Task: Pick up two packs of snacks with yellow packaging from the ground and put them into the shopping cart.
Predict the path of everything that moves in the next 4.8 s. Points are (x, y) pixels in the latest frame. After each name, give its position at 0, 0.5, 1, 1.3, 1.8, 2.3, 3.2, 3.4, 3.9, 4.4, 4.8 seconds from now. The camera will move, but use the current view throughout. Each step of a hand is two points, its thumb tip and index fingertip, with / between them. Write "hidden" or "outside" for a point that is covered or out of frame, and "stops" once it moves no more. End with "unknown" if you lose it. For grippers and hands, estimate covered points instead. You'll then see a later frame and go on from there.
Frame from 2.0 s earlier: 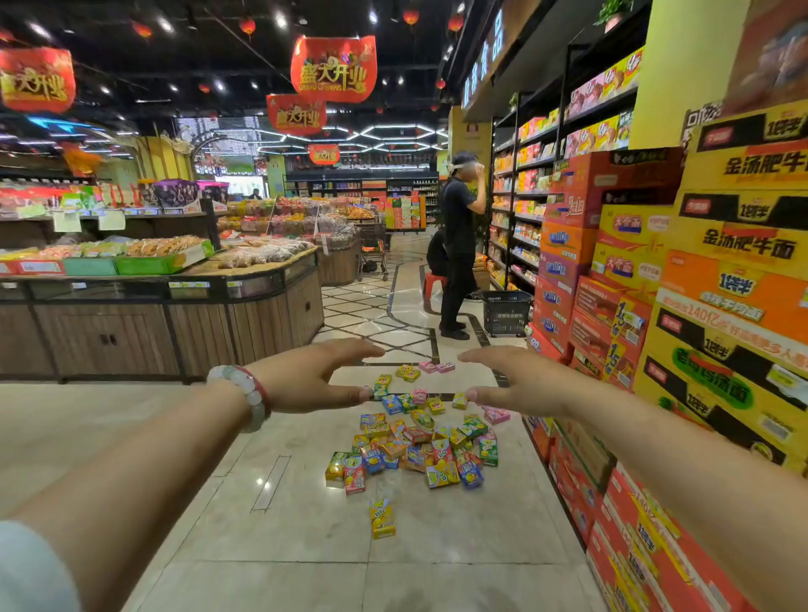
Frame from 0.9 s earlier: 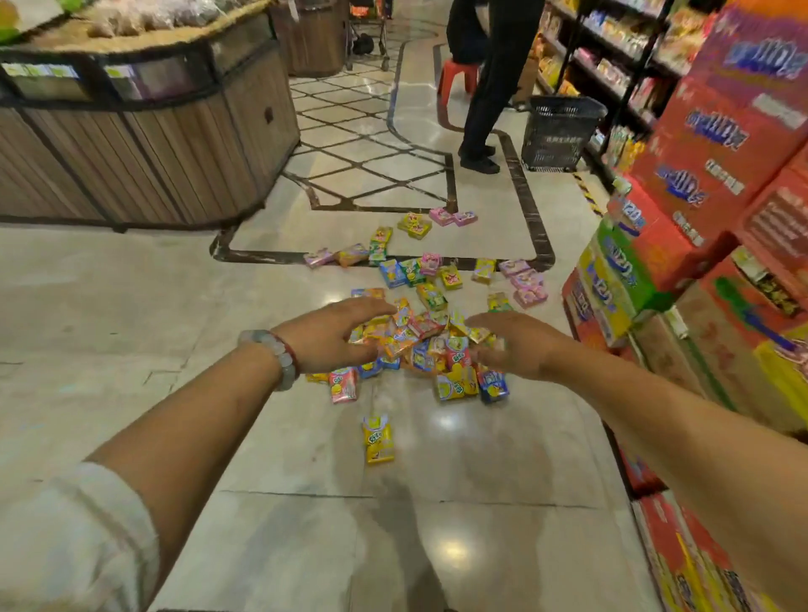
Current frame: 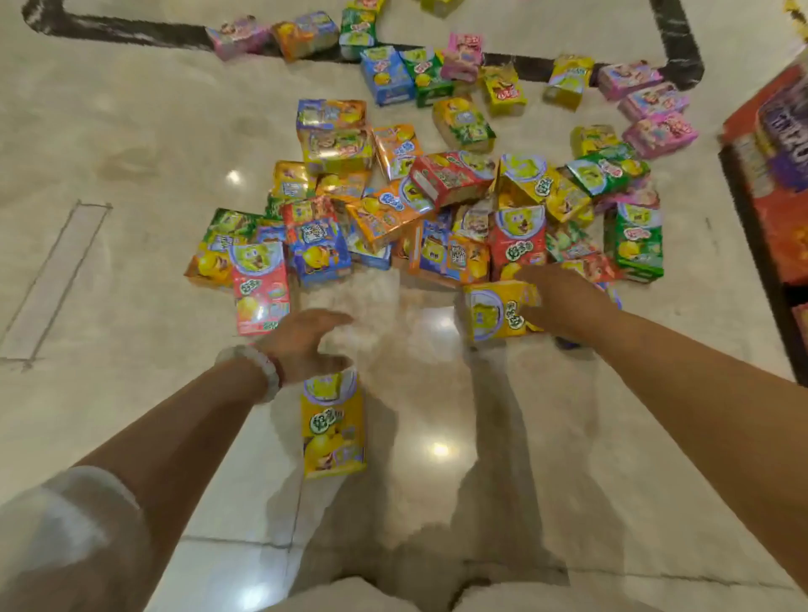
yellow SpongeBob snack box: (332, 423) (342, 415) (366, 360) (358, 224) hidden hidden hidden hidden hidden hidden hidden
yellow SpongeBob snack box: (504, 310) (497, 309) (464, 345) (481, 242) hidden hidden hidden hidden hidden hidden hidden
left hand: (365, 369)/(349, 316) (353, 406)/(321, 338) (380, 354)/(350, 321) (373, 211)/(356, 195) unknown
right hand: (522, 305)/(518, 267) (496, 308)/(494, 269) (450, 327)/(462, 297) (479, 179)/(493, 187) unknown

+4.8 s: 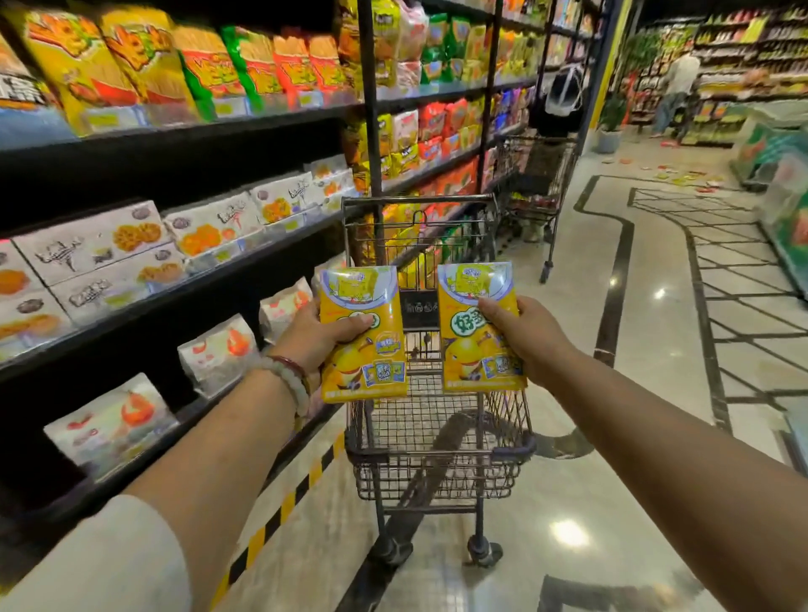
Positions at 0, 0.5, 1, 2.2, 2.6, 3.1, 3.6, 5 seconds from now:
yellow SpongeBob snack box: (361, 332) (382, 278) (393, 329) (384, 366) (382, 366) (384, 373) (387, 393) (411, 418)
yellow SpongeBob snack box: (481, 327) (444, 281) (431, 338) (410, 374) (408, 373) (411, 379) (416, 400) (444, 415)
left hand: (374, 318)/(365, 298) (387, 281)/(382, 273) (393, 331)/(381, 336) (391, 380)/(382, 375) (391, 383)/(383, 376) (396, 393)/(389, 385) (400, 416)/(393, 406) (421, 346)/(417, 327)
right hand: (477, 297)/(477, 303) (445, 270)/(444, 276) (429, 326)/(436, 336) (411, 375)/(414, 376) (410, 382)/(411, 373) (415, 393)/(413, 382) (421, 415)/(420, 401) (452, 351)/(446, 332)

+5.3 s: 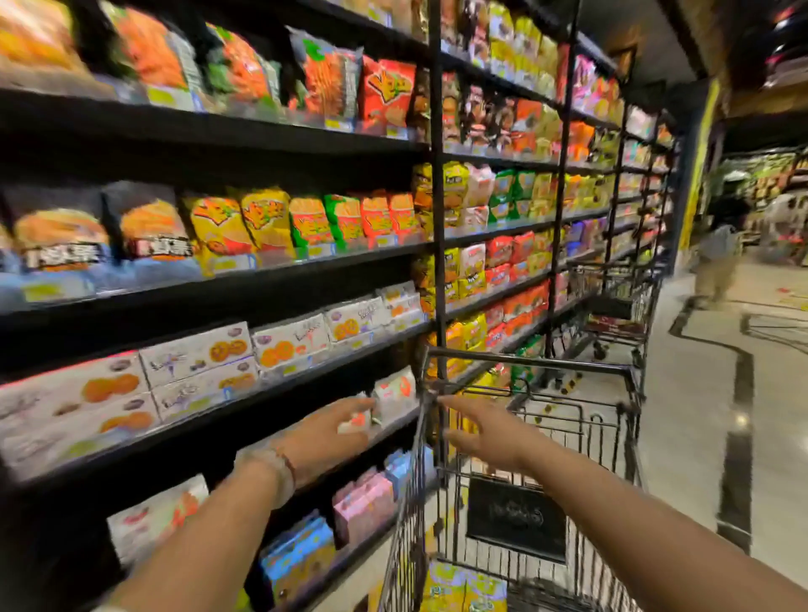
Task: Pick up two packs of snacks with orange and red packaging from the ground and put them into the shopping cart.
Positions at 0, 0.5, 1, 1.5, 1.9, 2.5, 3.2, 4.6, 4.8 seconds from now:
right hand: (434, 420)/(426, 384) outside unknown

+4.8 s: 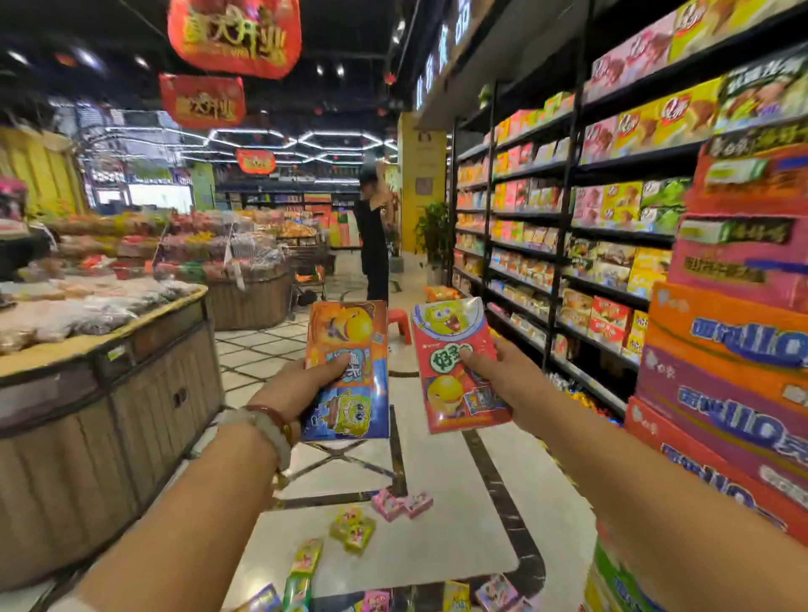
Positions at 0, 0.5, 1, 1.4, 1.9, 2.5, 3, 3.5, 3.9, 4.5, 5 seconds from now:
orange and blue snack box: (346, 371) (421, 303) (785, 407) hidden hidden hidden hidden hidden hidden hidden hidden
red SpongeBob snack box: (460, 365) (577, 314) outside hidden hidden hidden hidden hidden hidden hidden hidden
left hand: (351, 353)/(353, 356) (435, 282)/(422, 288) outside/(807, 380) unknown
right hand: (458, 342)/(458, 338) (582, 285)/(580, 276) outside unknown

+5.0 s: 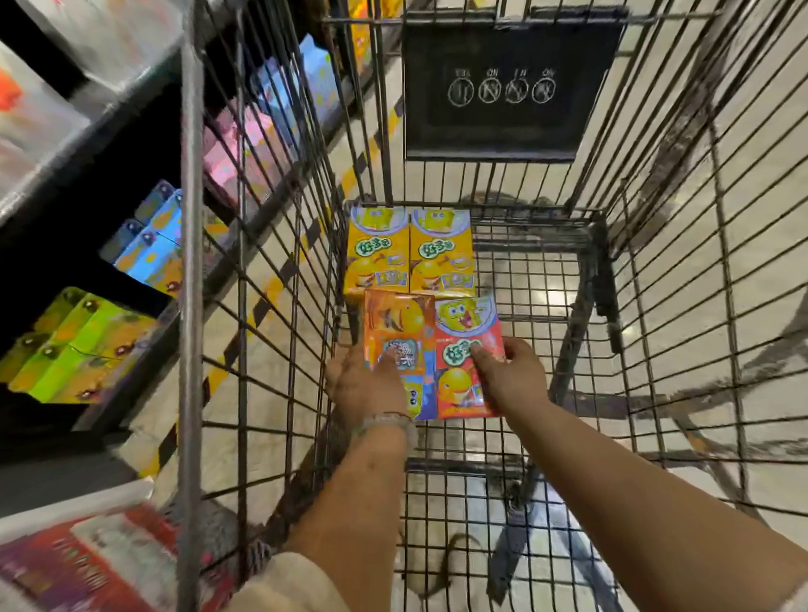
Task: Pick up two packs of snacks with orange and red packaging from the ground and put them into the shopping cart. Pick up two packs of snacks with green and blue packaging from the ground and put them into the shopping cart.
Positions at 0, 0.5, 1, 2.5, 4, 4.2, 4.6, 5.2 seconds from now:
orange and blue snack box: (400, 355) (373, 347) (391, 409) hidden hidden hidden hidden hidden
red SpongeBob snack box: (467, 356) (443, 352) (447, 382) hidden hidden hidden hidden hidden
left hand: (384, 346)/(360, 342) (384, 357)/(365, 337) (413, 205)/(404, 169) unknown
right hand: (470, 343)/(482, 346) (451, 349)/(460, 336) (494, 225)/(516, 193) unknown

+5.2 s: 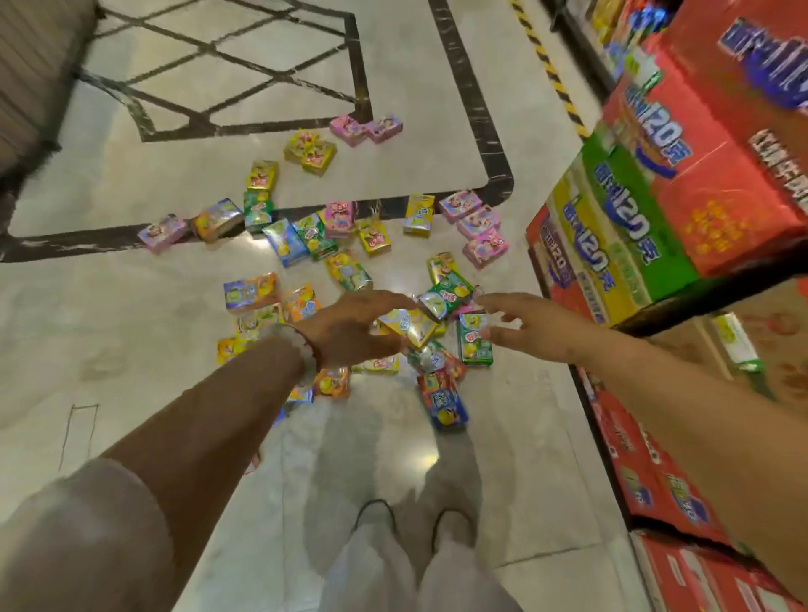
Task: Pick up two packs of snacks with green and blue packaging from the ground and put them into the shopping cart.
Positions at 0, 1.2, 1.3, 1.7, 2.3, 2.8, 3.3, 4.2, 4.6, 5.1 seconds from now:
green and red snack box: (436, 361) (450, 369) (447, 374) (436, 388) (418, 171) hidden hidden hidden hidden hidden
blue and red snack box: (442, 399) (451, 406) (458, 411) (473, 401) (519, 196) hidden hidden hidden hidden hidden
left hand: (410, 341)/(415, 303) (442, 369)/(454, 349) (442, 375)/(449, 352) (445, 380)/(430, 365) (436, 140)/(419, 155) unknown
right hand: (479, 329)/(471, 299) (454, 401)/(459, 396) (460, 404)/(466, 399) (474, 396)/(475, 390) (532, 181)/(520, 182) unknown

